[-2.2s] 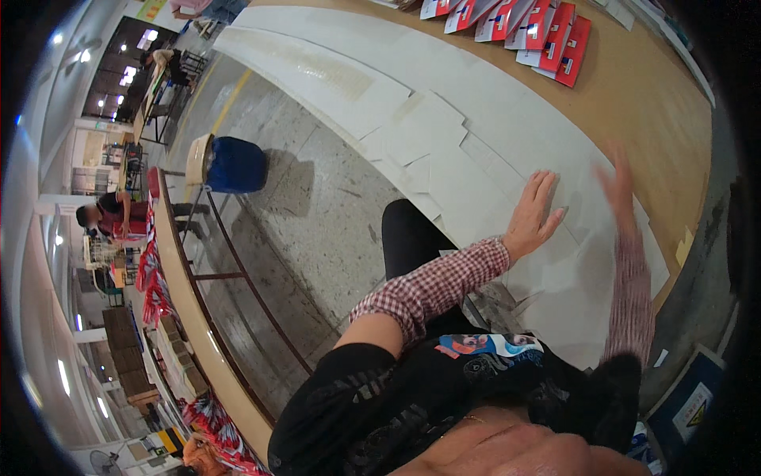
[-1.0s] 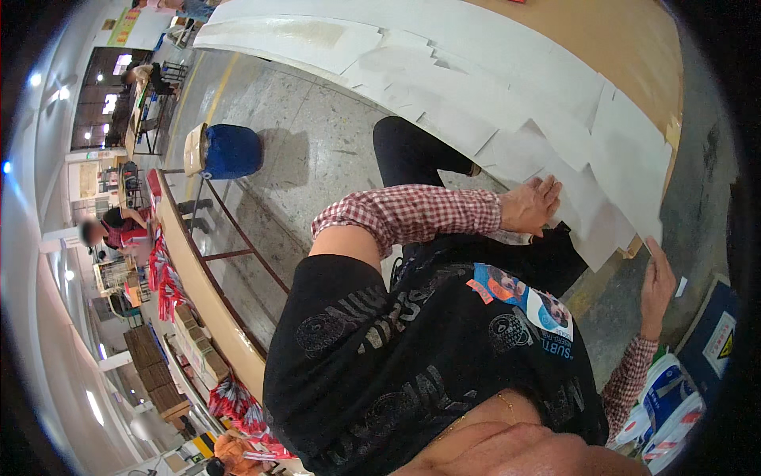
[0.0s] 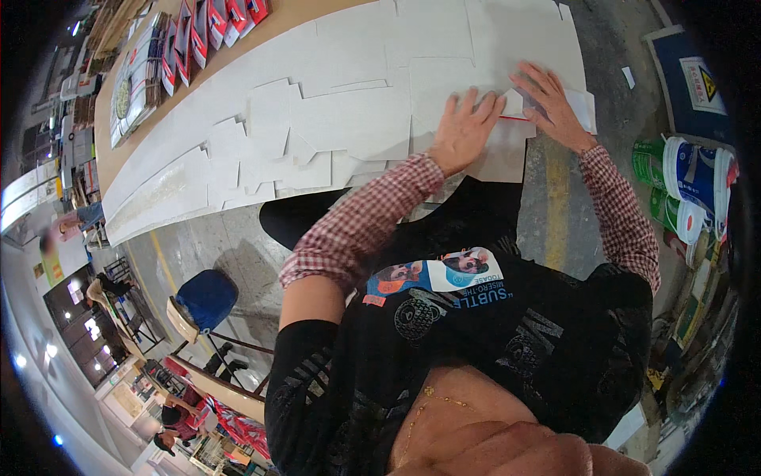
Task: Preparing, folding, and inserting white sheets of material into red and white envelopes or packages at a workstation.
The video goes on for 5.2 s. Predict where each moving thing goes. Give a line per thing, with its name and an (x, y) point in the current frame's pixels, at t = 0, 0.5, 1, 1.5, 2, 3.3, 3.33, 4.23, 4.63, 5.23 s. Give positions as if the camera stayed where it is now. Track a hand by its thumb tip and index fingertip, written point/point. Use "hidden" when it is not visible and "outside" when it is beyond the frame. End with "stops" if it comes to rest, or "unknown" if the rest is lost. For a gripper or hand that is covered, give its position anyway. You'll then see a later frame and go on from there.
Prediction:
red and white carton blank: (511, 77) (513, 81) (517, 76) (526, 65) (538, 58) (421, 51) (420, 51) (410, 57) (418, 51) (424, 57)
left hand: (488, 127)/(492, 97) (453, 107)/(439, 89) (502, 153)/(499, 107) (496, 169)/(501, 116) (507, 162)/(505, 100) (345, 122)/(336, 113) (352, 127)/(343, 114) (288, 117)/(278, 120) (378, 128)/(345, 68) (385, 100)/(366, 65)
right hand: (530, 105)/(523, 73) (526, 118)/(517, 81) (530, 113)/(530, 73) (586, 106)/(619, 119) (558, 84)/(564, 69) (408, 108)/(401, 88) (392, 110)/(384, 89) (373, 123)/(357, 101) (408, 110)/(385, 74) (407, 125)/(392, 81)

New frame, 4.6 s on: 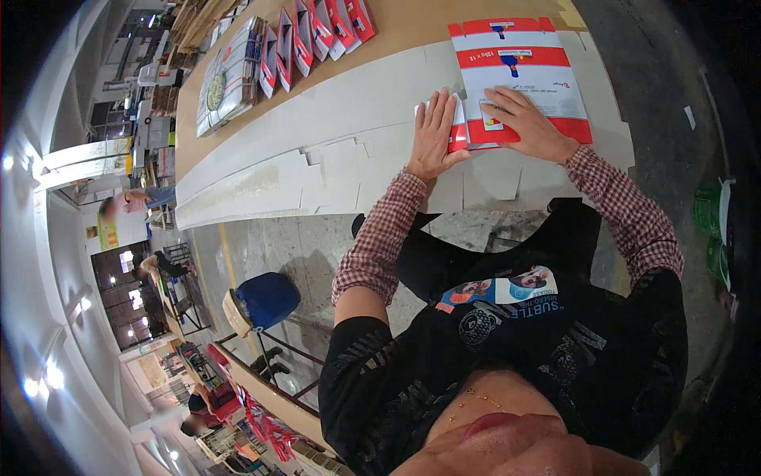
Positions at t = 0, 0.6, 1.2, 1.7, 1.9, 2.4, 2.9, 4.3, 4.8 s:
red and white carton blank: (514, 88) (517, 93) (521, 89) (454, 14) (458, 5) (371, 12) stops
red and white carton blank: hidden hidden hidden (506, 117) (506, 117) (506, 117) (559, 111) (590, 101) (595, 110)
left hand: (477, 156)/(450, 96) (482, 131)/(466, 96) (465, 113)/(466, 92) (429, 107)/(402, 87) (440, 110)/(408, 93) (437, 117)/(406, 100) (424, 118)/(419, 101) (546, 185)/(558, 143) (518, 150)/(509, 136)
right hand: (502, 143)/(485, 107) (500, 157)/(490, 113) (618, 120)/(605, 115) (530, 22)/outside outside (443, 47)/(430, 18) (593, 195)/(579, 170) (578, 180)/(572, 135) (591, 180)/(586, 147)

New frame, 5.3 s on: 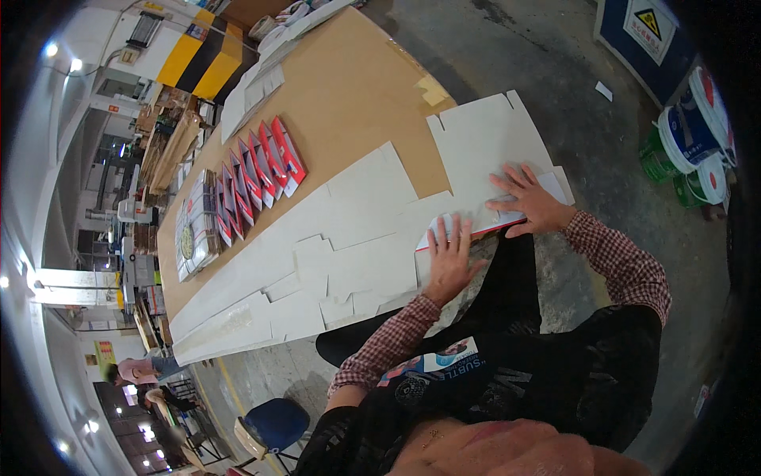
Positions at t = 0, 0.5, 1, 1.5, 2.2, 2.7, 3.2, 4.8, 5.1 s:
red and white carton blank: (490, 167) (543, 159) (438, 176) (422, 187) (424, 203) (428, 203) (430, 202) (425, 195) (397, 191)
left hand: (479, 257)/(464, 221) (520, 273)/(512, 220) (462, 272)/(453, 238) (438, 226)/(430, 217) (398, 254)/(391, 250) (391, 294)/(388, 264) (357, 265)/(343, 270) (425, 214)/(422, 194) (413, 216)/(399, 189)
right hand: (506, 237)/(492, 205) (527, 208)/(533, 187) (494, 211)/(465, 179) (483, 204)/(470, 161) (432, 240)/(410, 217) (436, 249)/(418, 231) (435, 248)/(416, 232) (531, 181)/(529, 163) (439, 219)/(441, 197)

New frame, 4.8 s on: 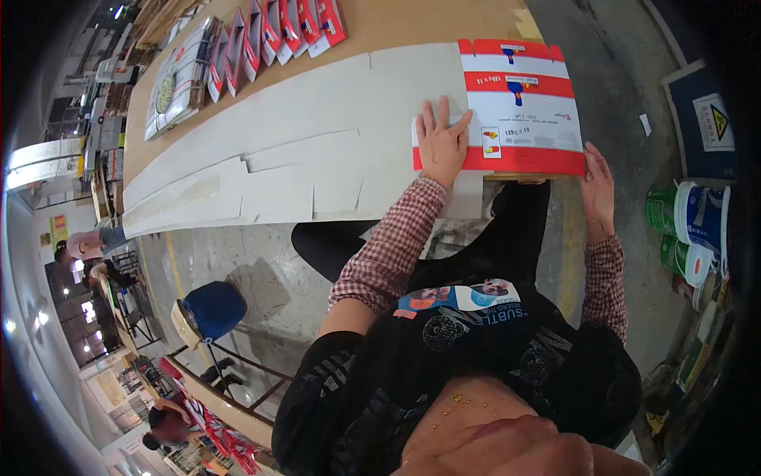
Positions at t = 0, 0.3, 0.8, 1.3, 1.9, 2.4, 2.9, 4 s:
red and white carton blank: (514, 113) (513, 94) (413, 4) (286, 40) stops
red and white carton blank: (380, 137) (380, 137) (380, 137) (380, 137) (393, 148) (475, 120) (537, 112) (544, 121)
left hand: (463, 130)/(468, 111) (452, 127)/(451, 95) (451, 161)/(438, 133) (453, 174)/(432, 141) (441, 139)/(444, 114) (479, 199)/(473, 132) (518, 151)/(515, 147) (527, 176)/(525, 148)
right hand: (577, 156)/(580, 140) (483, 142)/(488, 122) outside (360, 32)/(354, 14) (509, 182)/(497, 164) (582, 147)/(575, 134) (598, 149)/(597, 140) (557, 160)/(556, 134)

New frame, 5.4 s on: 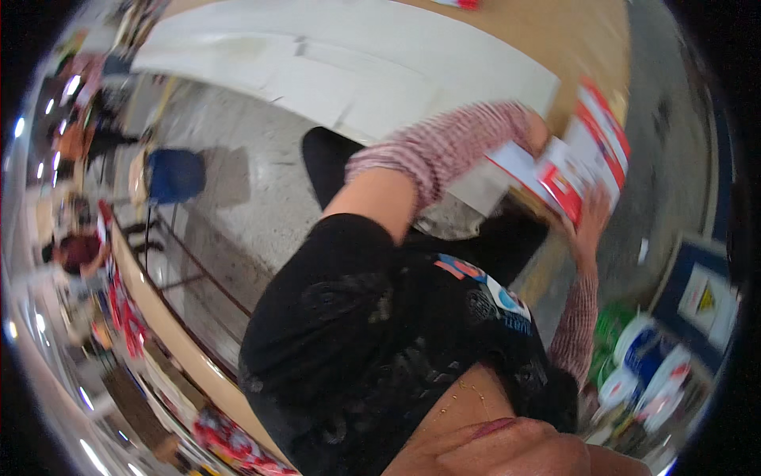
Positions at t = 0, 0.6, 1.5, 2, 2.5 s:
red and white carton blank: (577, 161) (593, 215) stops
left hand: (533, 160)/(542, 156) (513, 192)/(533, 181) (480, 157)/(478, 145) (510, 145)/(504, 137) (540, 216)/(564, 177)
right hand: (564, 212)/(587, 184) (542, 209)/(551, 190) (539, 216)/(546, 193) (535, 214)/(544, 193) (547, 225)/(571, 201)

